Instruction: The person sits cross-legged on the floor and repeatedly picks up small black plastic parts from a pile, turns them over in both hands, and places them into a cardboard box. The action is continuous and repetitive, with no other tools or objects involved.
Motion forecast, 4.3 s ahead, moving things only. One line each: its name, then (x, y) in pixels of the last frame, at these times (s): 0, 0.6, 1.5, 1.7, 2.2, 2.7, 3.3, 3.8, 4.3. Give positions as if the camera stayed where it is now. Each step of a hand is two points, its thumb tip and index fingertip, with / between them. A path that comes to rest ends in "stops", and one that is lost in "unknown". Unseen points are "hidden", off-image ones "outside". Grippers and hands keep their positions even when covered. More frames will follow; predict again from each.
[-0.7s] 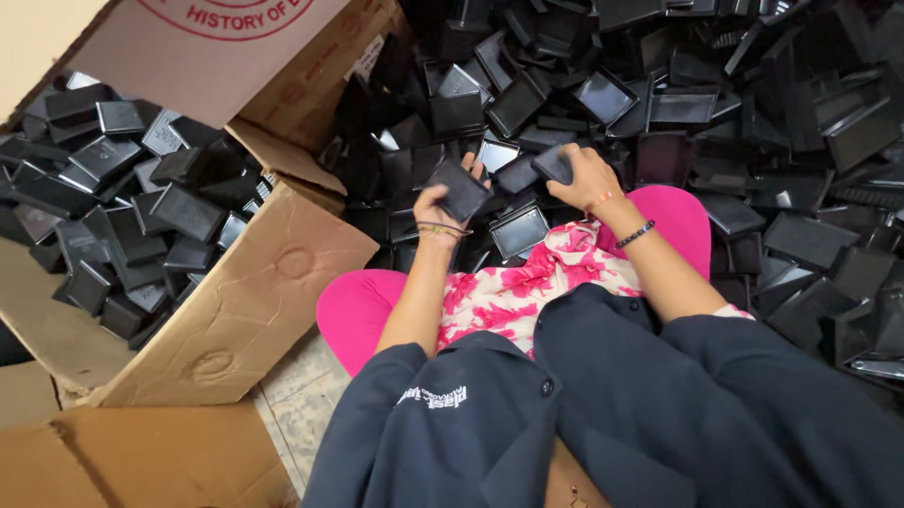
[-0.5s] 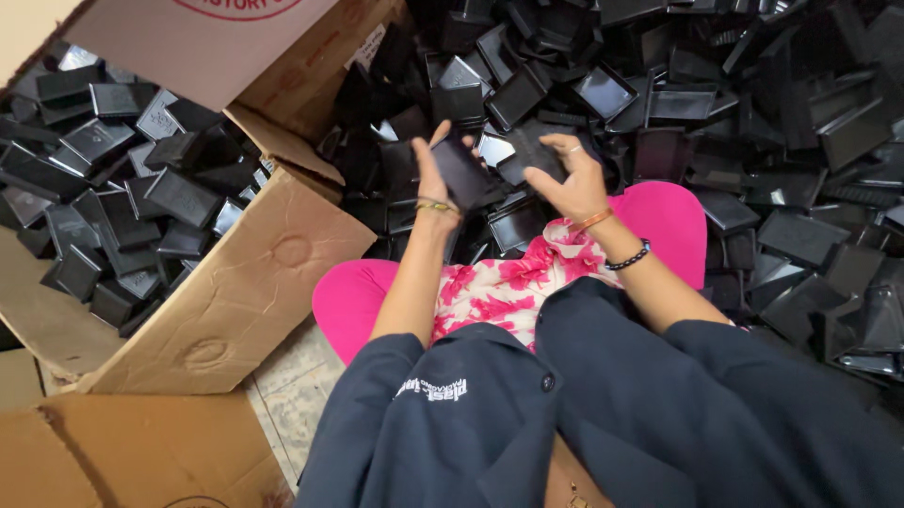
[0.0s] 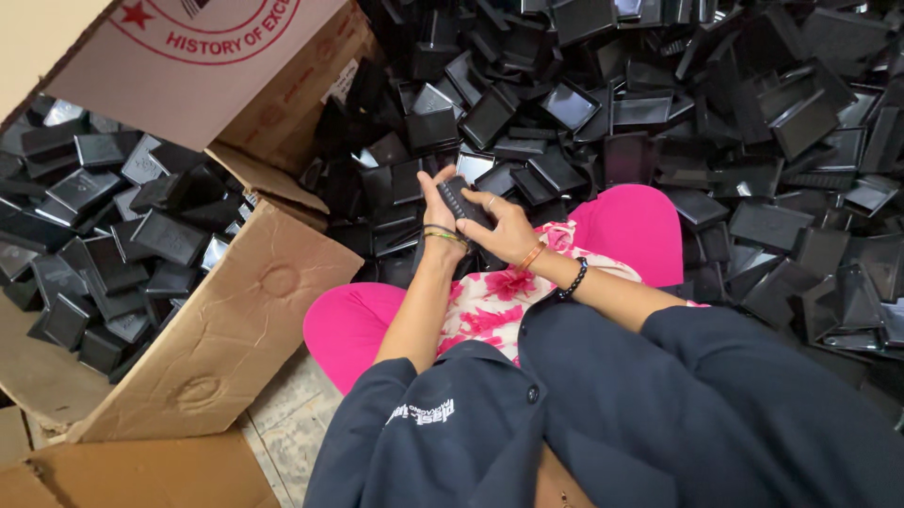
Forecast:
black plastic case half: (458, 200) (458, 217) (130, 222) (113, 252) stops
black plastic case half: (468, 205) (468, 217) (130, 222) (113, 252) stops
glossy black plastic tray: hidden hidden hidden hidden (457, 202) (401, 215) (441, 213) (443, 223) (141, 221)
flat black plastic cover: hidden hidden hidden hidden (565, 170) (524, 139) stops
ribbed black plastic case half: hidden hidden hidden hidden hidden (564, 173) (449, 211) (448, 221) (141, 221)
left hand: (420, 174)/(451, 167) (442, 193)/(443, 200) (190, 199)/(152, 209) (405, 194)/(391, 180) (464, 207)/(457, 175) (374, 209)/(387, 180) (410, 189)/(433, 178) (419, 205)/(422, 205) (173, 231)/(117, 253)
right hand: (462, 226)/(465, 191) (482, 226)/(471, 212) (517, 131)/(525, 117) (518, 145)/(528, 132) (560, 160)/(568, 139) (547, 194)/(575, 149) (459, 229)/(453, 199) (463, 235)/(464, 214) (493, 157)/(512, 131)

